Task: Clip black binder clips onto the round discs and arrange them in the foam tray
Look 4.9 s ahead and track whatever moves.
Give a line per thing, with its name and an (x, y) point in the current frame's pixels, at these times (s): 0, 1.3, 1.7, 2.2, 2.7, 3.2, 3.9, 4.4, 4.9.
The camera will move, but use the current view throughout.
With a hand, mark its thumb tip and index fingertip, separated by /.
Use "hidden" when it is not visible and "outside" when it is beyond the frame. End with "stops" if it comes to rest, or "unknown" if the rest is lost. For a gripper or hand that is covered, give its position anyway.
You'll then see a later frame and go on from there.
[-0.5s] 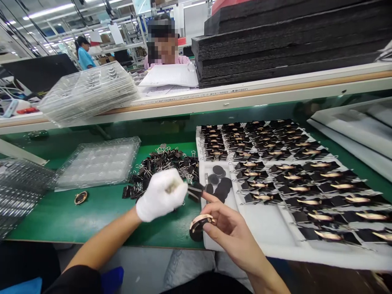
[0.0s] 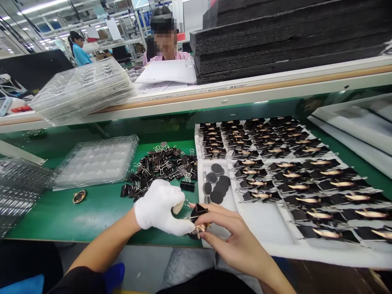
round black disc with gold rim: (198, 229) (214, 201) (218, 202) (213, 208) (200, 221) (203, 224) (219, 205) (216, 212) (216, 210)
black binder clip: (198, 212) (201, 206) (209, 211) (209, 221) hidden hidden (233, 210) (231, 212) (229, 211)
black binder clip: (187, 186) (187, 186) (187, 186) (192, 195) (197, 204) (198, 207) (200, 206) (202, 213) (203, 211)
left hand: (190, 219)/(172, 210) (191, 214)/(176, 215) (184, 204)/(180, 212) (189, 182)/(183, 186) (182, 201)/(173, 205) (183, 212)/(170, 211) (185, 207)/(172, 209) (190, 215)/(174, 217) (191, 211)/(184, 214)
right hand: (200, 232)/(195, 232) (214, 199)/(212, 195) (221, 201)/(217, 195) (210, 206)/(206, 209) (193, 220)/(191, 215) (195, 226)/(193, 221) (212, 212)/(213, 210) (211, 220)/(213, 220) (209, 218)/(211, 219)

